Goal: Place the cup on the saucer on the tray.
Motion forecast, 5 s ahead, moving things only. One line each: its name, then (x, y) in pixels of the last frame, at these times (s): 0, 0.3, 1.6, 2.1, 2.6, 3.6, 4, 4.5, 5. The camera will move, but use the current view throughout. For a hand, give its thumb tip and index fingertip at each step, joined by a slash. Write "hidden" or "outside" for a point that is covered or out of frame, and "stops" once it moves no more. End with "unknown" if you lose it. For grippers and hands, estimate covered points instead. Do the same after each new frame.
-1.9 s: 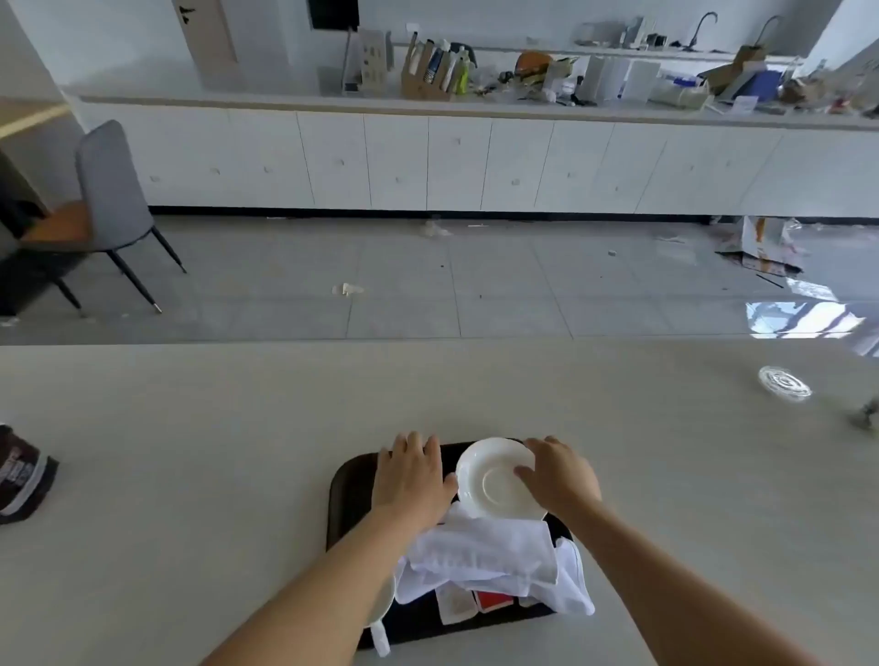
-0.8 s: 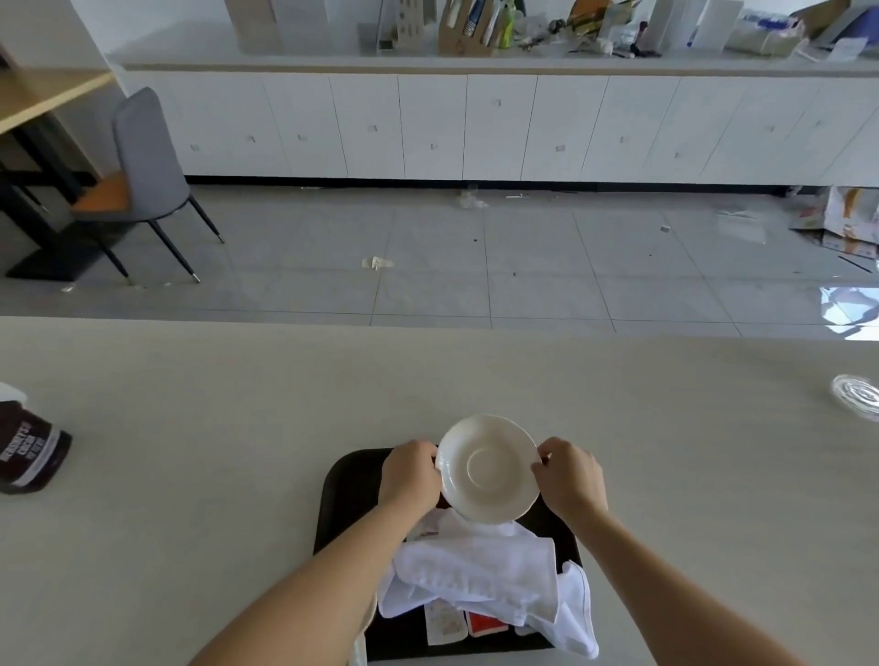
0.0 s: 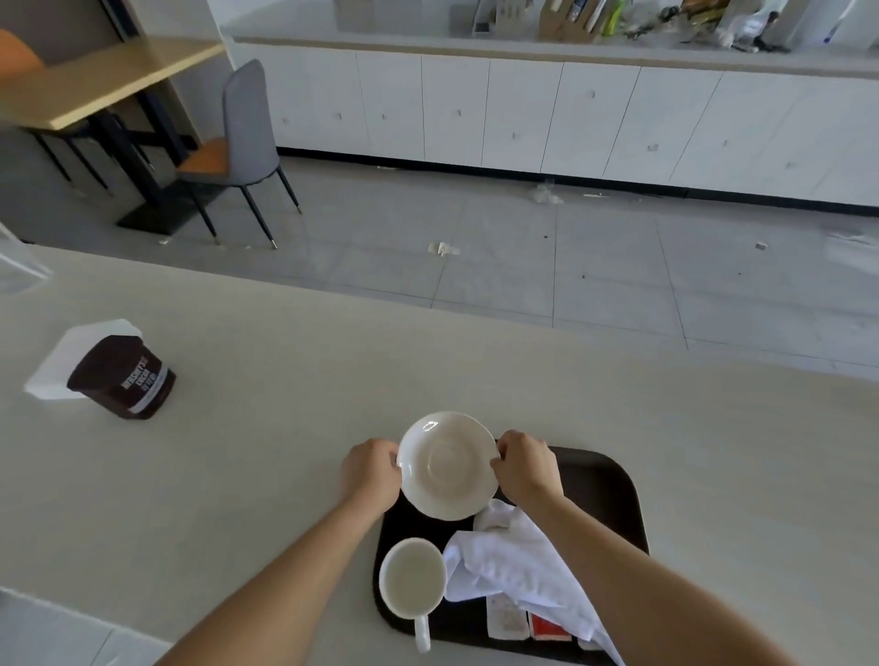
white saucer: (448, 466) (444, 477) (438, 485) stops
white cup: (413, 578) (413, 578) (413, 578) (413, 578) (418, 573) (451, 469) (440, 472) stops
left hand: (384, 471)/(382, 469) (380, 484)/(382, 486) (380, 508)/(384, 503) (355, 532)/(348, 499) (358, 532)/(343, 496) stops
right hand: (507, 465)/(505, 466) (499, 473)/(499, 473) (502, 503)/(490, 490) (457, 539)/(468, 551) (408, 643)/(441, 643) (450, 512)/(461, 527) (428, 511)/(443, 529) (420, 511)/(436, 528) (437, 516)/(448, 531)

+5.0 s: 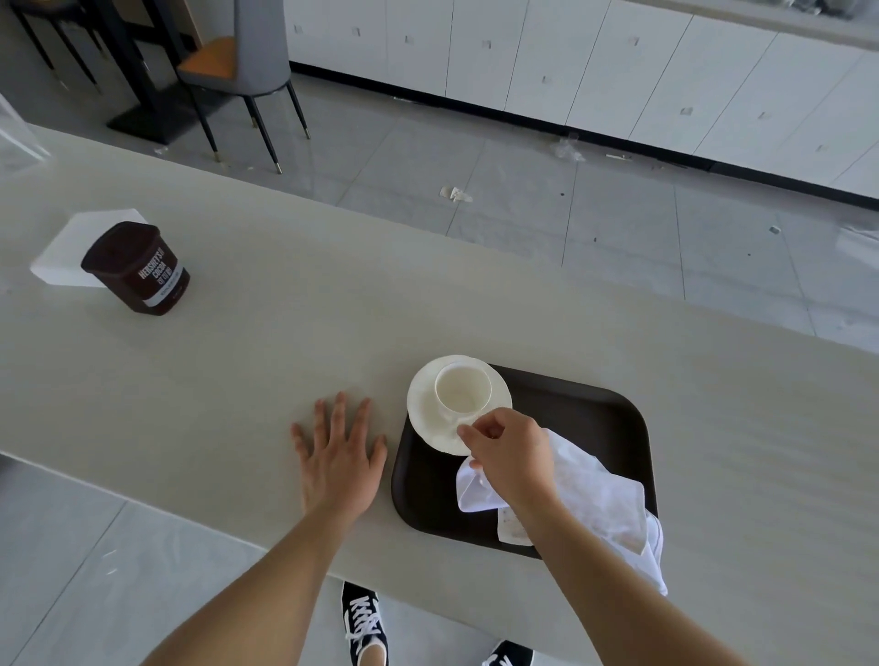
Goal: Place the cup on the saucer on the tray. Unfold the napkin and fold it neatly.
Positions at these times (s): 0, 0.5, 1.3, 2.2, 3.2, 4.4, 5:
white cloth napkin: (582, 494) (585, 498) (683, 502) outside outside outside outside
left hand: (378, 442)/(363, 403) (480, 482)/(487, 447) (551, 451)/(557, 450) (734, 553)/(747, 547) (755, 400)/(755, 407) (786, 544)/(753, 499) (696, 604)/(735, 597)
right hand: (463, 427)/(474, 441) (574, 518)/(584, 443) (691, 479)/(666, 459) outside outside outside outside

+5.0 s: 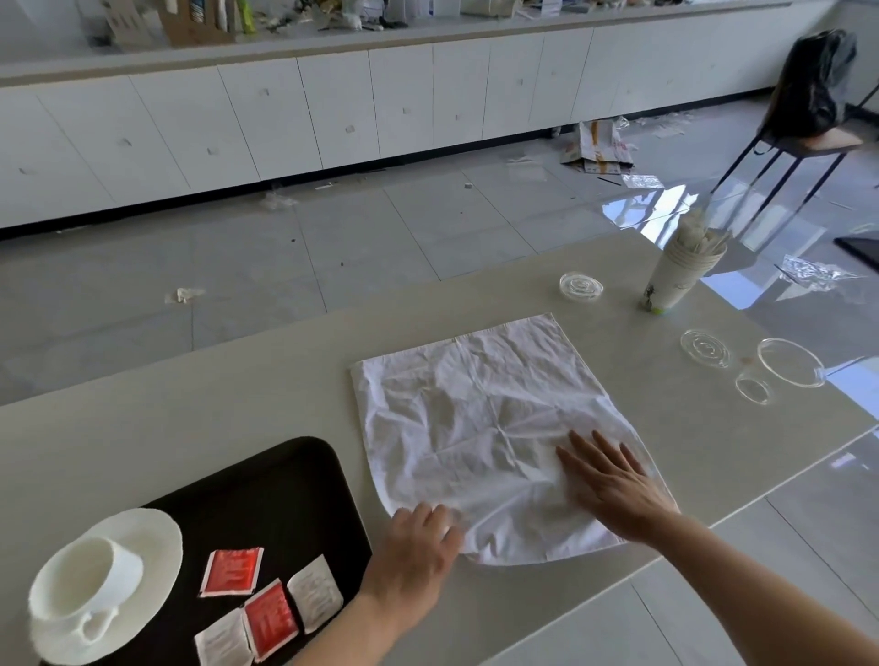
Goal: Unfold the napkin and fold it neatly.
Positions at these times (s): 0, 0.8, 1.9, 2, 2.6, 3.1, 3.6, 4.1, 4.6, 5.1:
white cloth napkin: (497, 433) (520, 420) (540, 430) (541, 431) (537, 443) (531, 447) (504, 422) (499, 418) (498, 413) (493, 426)
left hand: (422, 586)/(447, 552) (447, 551)/(454, 540) (478, 585)/(483, 593) (470, 578)/(477, 579) (445, 574)/(454, 581) (404, 484)/(405, 500) (373, 413)/(365, 430) (365, 413)/(364, 424) (455, 436)/(430, 410) (453, 458)/(421, 429)
right hand: (576, 490)/(562, 443) (590, 443)/(577, 404) (650, 489)/(640, 468) (659, 506)/(642, 473) (674, 457)/(678, 458) (626, 393)/(632, 397) (568, 337)/(570, 343) (561, 330)/(567, 337) (505, 396)/(502, 366) (561, 419)/(567, 376)

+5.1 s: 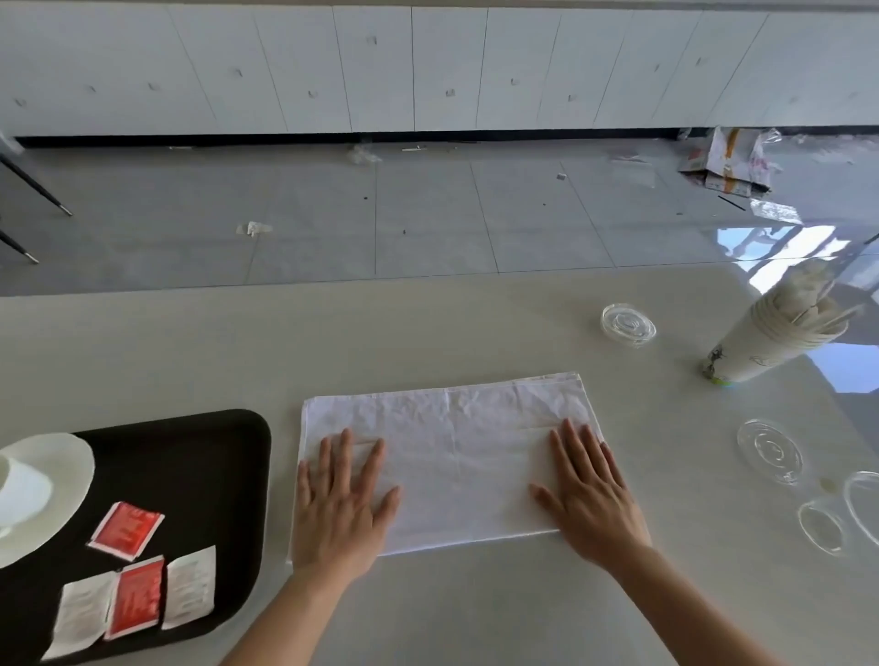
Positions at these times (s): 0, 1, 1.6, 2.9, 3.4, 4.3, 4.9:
white cloth napkin: (453, 464) (460, 496) (475, 499) (539, 481) (551, 477) (438, 518) (428, 526)
left hand: (391, 488)/(371, 441) (297, 572)/(287, 593) (371, 535)/(368, 519) (621, 577)/(644, 562) (539, 503)/(541, 482) (417, 541)/(380, 483) (371, 655)/(371, 625)
right hand: (538, 483)/(566, 431) (547, 521)/(569, 457) (479, 474)/(480, 453) (595, 420)/(596, 422) (591, 426)/(604, 404) (459, 522)/(492, 462) (503, 575)/(499, 554)

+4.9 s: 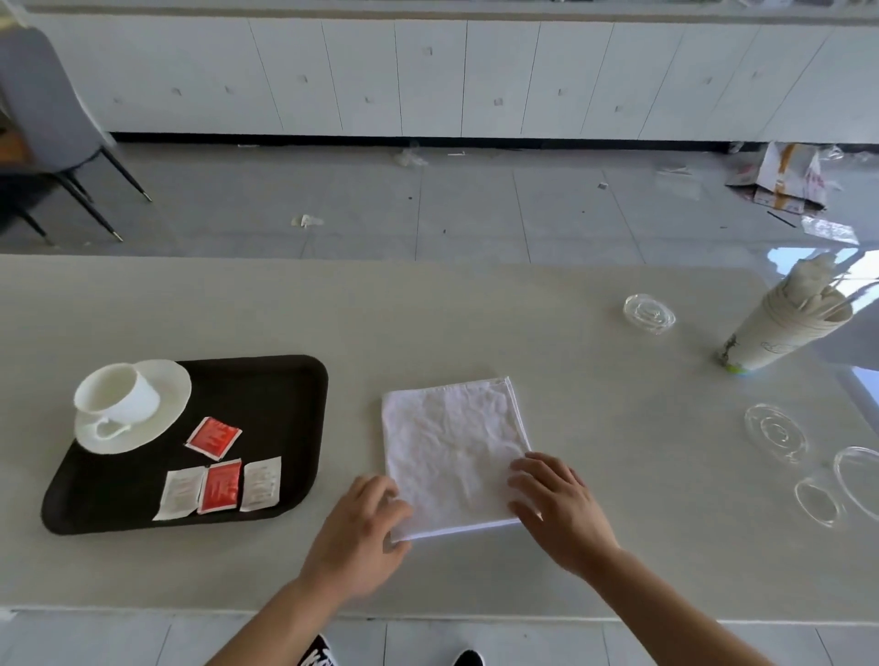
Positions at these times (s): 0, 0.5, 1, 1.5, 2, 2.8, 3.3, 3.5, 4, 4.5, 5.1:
white cloth napkin: (455, 457) (457, 453) (457, 450) (467, 463) (464, 450) (467, 441) stops
left hand: (402, 549)/(403, 525) (385, 527)/(385, 538) (396, 571)/(396, 537) (392, 494)/(391, 488) (404, 473)/(392, 426) (410, 449)/(411, 423) (450, 447)/(436, 408) (452, 448)/(437, 408) (415, 455)/(392, 456) (402, 457)/(397, 456) (412, 447)/(408, 452)
right hand: (516, 506)/(514, 488) (519, 536)/(520, 502) (534, 494)/(529, 489) (535, 470)/(536, 472) (514, 414)/(513, 413) (515, 410)/(515, 403) (466, 444)/(476, 407) (465, 445)/(479, 406) (466, 442)/(477, 401) (446, 436)/(450, 407) (512, 444)/(510, 415)

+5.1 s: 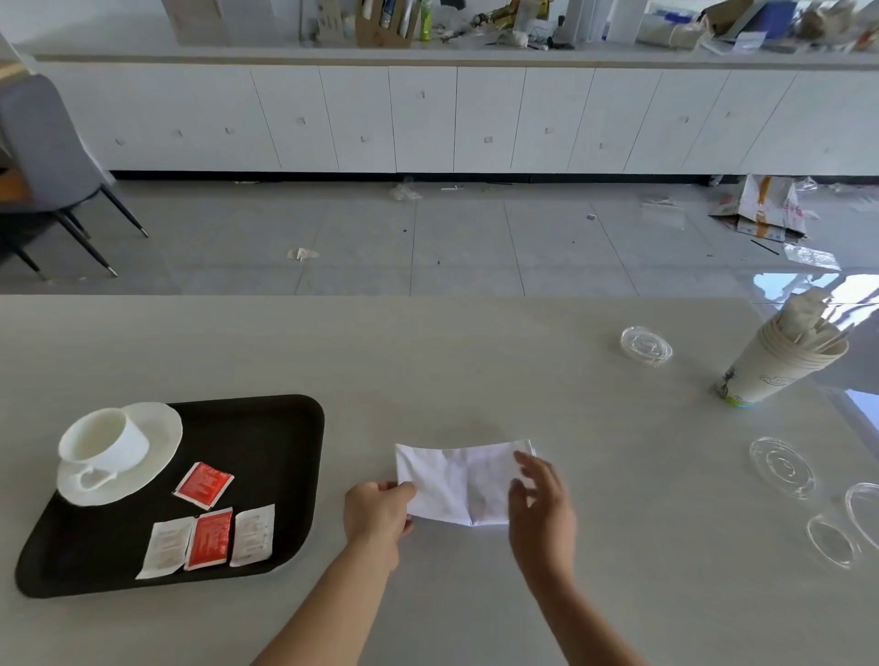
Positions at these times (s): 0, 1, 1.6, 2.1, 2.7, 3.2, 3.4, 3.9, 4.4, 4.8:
white cloth napkin: (467, 482) (503, 473) (506, 480) (493, 489) (506, 482) (494, 491) (496, 492) (498, 493) (487, 500) (421, 484)
left hand: (412, 491)/(408, 496) (525, 513)/(534, 506) (557, 563)/(546, 495) (515, 537)/(505, 504) (509, 523)/(503, 477) (446, 564)/(467, 547) (453, 562)/(465, 550) (468, 513)/(465, 509) (449, 528)/(457, 521) (386, 521)/(389, 505)
right hand: (515, 486)/(512, 456) (521, 459)/(545, 479) (541, 476)/(521, 441) (524, 504)/(517, 467) (524, 504)/(520, 497) (518, 537)/(523, 518) (531, 540)/(533, 531) (528, 523)/(531, 515) (517, 545)/(525, 547) (445, 518)/(455, 516)

